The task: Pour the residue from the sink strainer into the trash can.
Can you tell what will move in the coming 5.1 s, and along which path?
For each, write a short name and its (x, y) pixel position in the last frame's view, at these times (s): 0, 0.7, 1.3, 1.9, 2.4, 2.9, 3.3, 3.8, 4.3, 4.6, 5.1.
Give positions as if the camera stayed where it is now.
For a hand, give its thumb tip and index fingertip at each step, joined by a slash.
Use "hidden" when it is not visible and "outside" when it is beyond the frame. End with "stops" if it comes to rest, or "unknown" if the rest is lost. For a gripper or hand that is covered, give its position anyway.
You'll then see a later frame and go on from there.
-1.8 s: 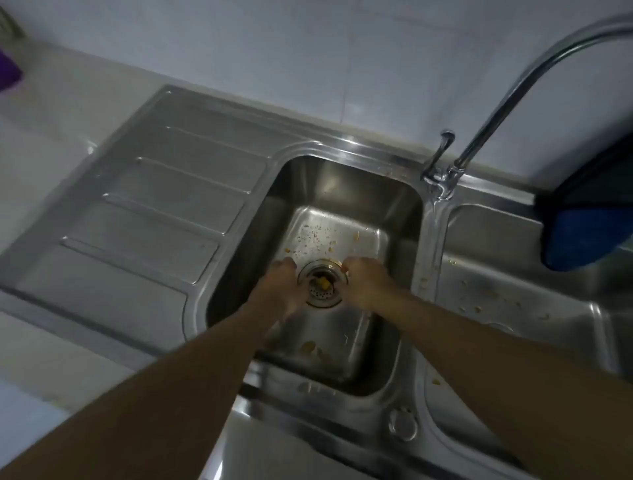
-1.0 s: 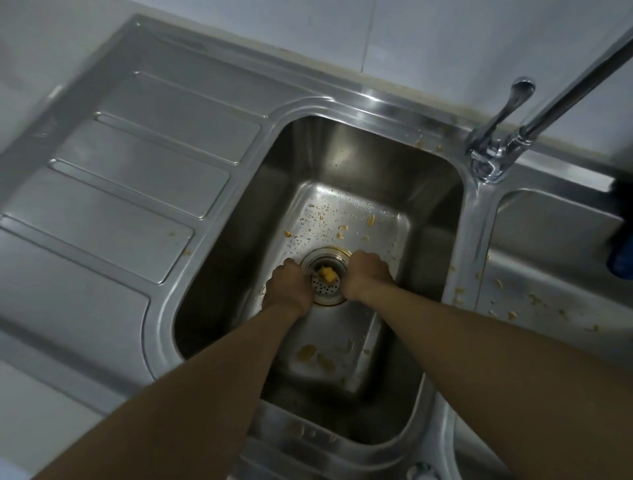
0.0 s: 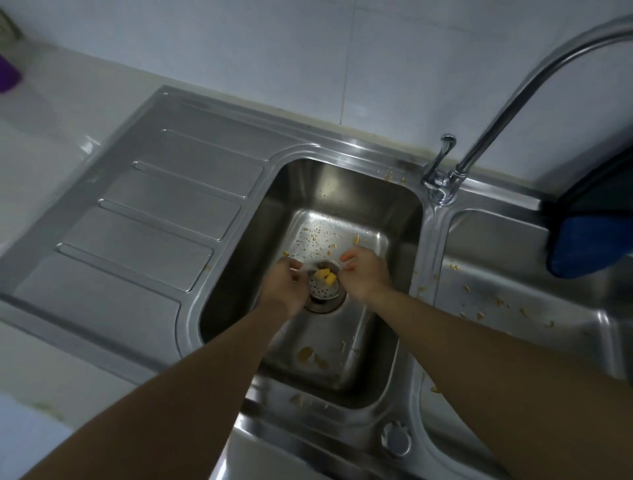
perforated metal sink strainer: (324, 282) (451, 308) (505, 398) (492, 412) (501, 406) stops
perforated metal sink strainer: hidden hidden (507, 359) (507, 359) (507, 359) (507, 359) (507, 359) (504, 361) (536, 389) (551, 430) (549, 440)
left hand: (305, 273)/(301, 266) (428, 281)/(427, 282) (486, 374)/(485, 373) (483, 390)/(478, 387) (500, 351)/(491, 347) (488, 348)/(479, 342) (492, 351)/(488, 343) (491, 345)/(486, 342) (531, 368)/(526, 364) (546, 405)/(542, 405) (552, 418)/(550, 417)
right hand: (343, 273)/(341, 259) (468, 295)/(470, 290) (519, 391)/(521, 390) (501, 394)/(504, 402) (526, 363)/(534, 366) (520, 368)/(529, 363) (526, 370)/(534, 372) (523, 358)/(527, 357) (552, 386)/(561, 387) (564, 425)/(578, 426) (572, 440)/(573, 431)

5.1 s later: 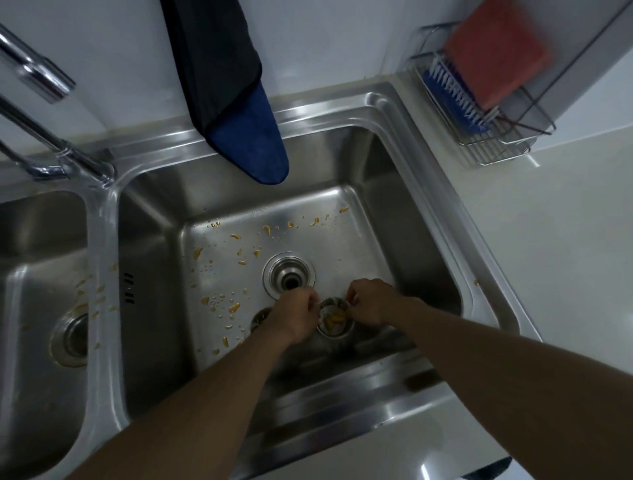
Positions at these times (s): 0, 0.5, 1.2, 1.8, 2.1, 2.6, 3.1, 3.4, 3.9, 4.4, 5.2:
perforated metal sink strainer: (262, 321) (262, 321) (262, 321) (262, 321) (262, 321) (262, 321) (272, 328) (273, 319) (396, 272) outside outside
thin red brush: hidden hidden hidden hidden hidden (395, 195) (325, 248) (332, 245) (412, 245) outside outside
left hand: (318, 303)/(320, 303) (331, 254)/(322, 232) (455, 171)/(429, 143) (447, 169)/(421, 136) (439, 173)/(423, 142) (320, 241)/(318, 225) (260, 321)/(263, 311) (260, 309)/(261, 319) (368, 250)/(372, 266) outside (626, 458)/(630, 466)
right hand: (343, 308)/(349, 298) (366, 247)/(368, 219) (516, 106)/(519, 99) (513, 128)/(519, 125) (539, 136)/(537, 133) (407, 215)/(402, 220) (337, 266)/(335, 262) (346, 264)/(342, 261) (434, 254)/(433, 270) outside outside

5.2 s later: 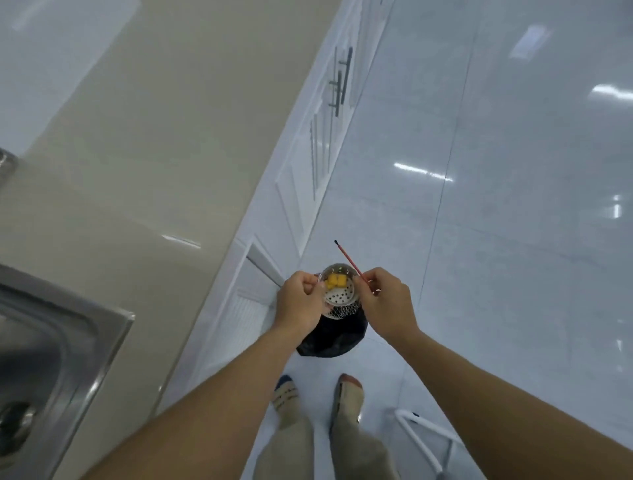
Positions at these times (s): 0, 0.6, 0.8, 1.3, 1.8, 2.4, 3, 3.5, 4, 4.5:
perforated metal sink strainer: (338, 286) (320, 342) (322, 338) (324, 334) (327, 338) (332, 345) (332, 349) stops
thin red brush: (352, 262) (338, 346) (334, 343) (336, 331) (338, 327) (342, 337) (342, 343) (342, 336) (342, 339) (343, 349)
left hand: (319, 279)/(318, 284) (301, 332)/(307, 346) (303, 330)/(308, 342) (304, 328)/(307, 334) (308, 331)/(310, 337) (314, 336)/(315, 343) (312, 341)/(317, 348) stops
right hand: (355, 277)/(358, 284) (351, 342)/(346, 349) (344, 336)/(346, 348) (343, 326)/(343, 334) (348, 321)/(348, 329) (346, 330)/(350, 337) (344, 337)/(351, 343) (348, 332)/(351, 338) (349, 333)/(351, 341) (347, 342)/(352, 347)

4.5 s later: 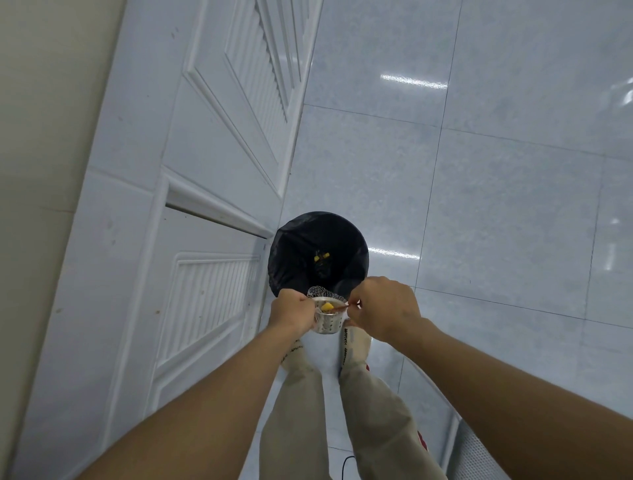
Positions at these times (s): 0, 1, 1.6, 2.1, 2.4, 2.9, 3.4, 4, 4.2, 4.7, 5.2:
perforated metal sink strainer: (327, 315) (325, 319) (326, 312) (334, 281) (332, 228) outside outside outside outside outside outside
thin red brush: (341, 308) (337, 303) (349, 286) (352, 261) (351, 185) outside hidden outside outside outside outside
left hand: (301, 305)/(308, 317) (299, 310)/(305, 319) (298, 303)/(312, 313) (312, 272)/(320, 267) (299, 227)/(307, 216) outside outside outside outside outside outside
right hand: (346, 298)/(352, 303) (344, 297)/(349, 300) (361, 289)/(367, 311) (351, 273)/(350, 273) (357, 215)/(355, 222) outside unknown

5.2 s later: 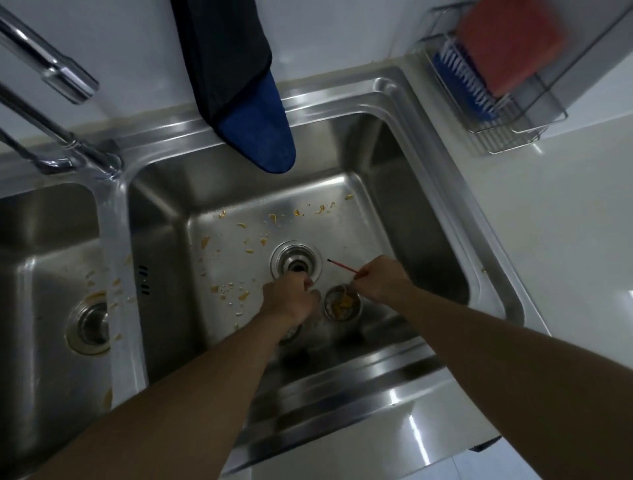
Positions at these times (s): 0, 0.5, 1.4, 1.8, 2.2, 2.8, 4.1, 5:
perforated metal sink strainer: (342, 304) (343, 302) (580, 269) outside outside (521, 450) (501, 454) (506, 465)
thin red brush: (345, 267) (347, 275) (621, 237) outside outside (571, 461) (536, 462) outside
left hand: (316, 288)/(311, 282) (320, 291)/(322, 305) (558, 236)/(549, 257) outside outside (518, 423)/(513, 436) (497, 431)/(494, 444) (496, 438)/(501, 455)
right hand: (347, 285)/(356, 287) (358, 290)/(363, 293) (624, 273)/(607, 286) outside outside (584, 472)/outside (552, 469)/(542, 471) (527, 479)/(525, 477)

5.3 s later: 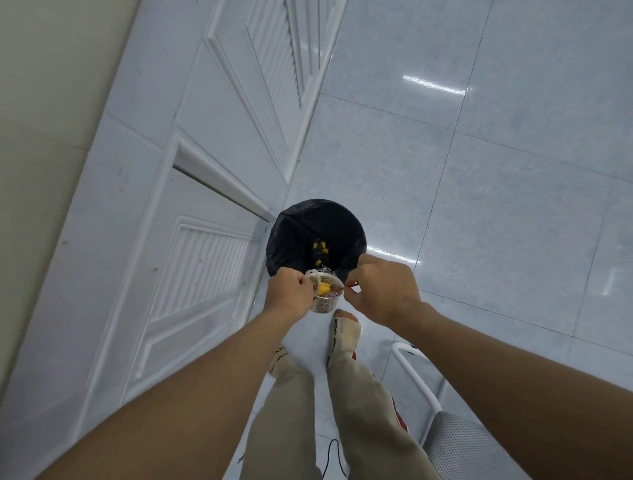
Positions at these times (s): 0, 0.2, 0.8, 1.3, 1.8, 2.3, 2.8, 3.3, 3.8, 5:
perforated metal sink strainer: (324, 292) (324, 295) (320, 301) (322, 300) (323, 301) (324, 301) (324, 299) (326, 299) (327, 303) (326, 263)
thin red brush: (341, 287) (341, 277) (337, 289) (337, 294) (339, 285) (343, 272) (342, 281) (341, 292) (339, 284) (345, 234)
left hand: (301, 283)/(307, 299) (300, 283)/(305, 297) (296, 289)/(301, 304) (298, 288)/(304, 304) (298, 290)/(302, 303) (302, 288)/(305, 303) (299, 287)/(303, 301) (304, 287)/(308, 303) (303, 292)/(309, 304) (302, 252)/(304, 257)
right hand: (340, 282)/(346, 284) (348, 272)/(351, 275) (341, 284)/(346, 282) (340, 288)/(348, 287) (346, 279)/(353, 280) (352, 268)/(357, 274) (349, 278)/(360, 284) (339, 286)/(348, 289) (349, 279)/(354, 282) (348, 253)/(346, 263)

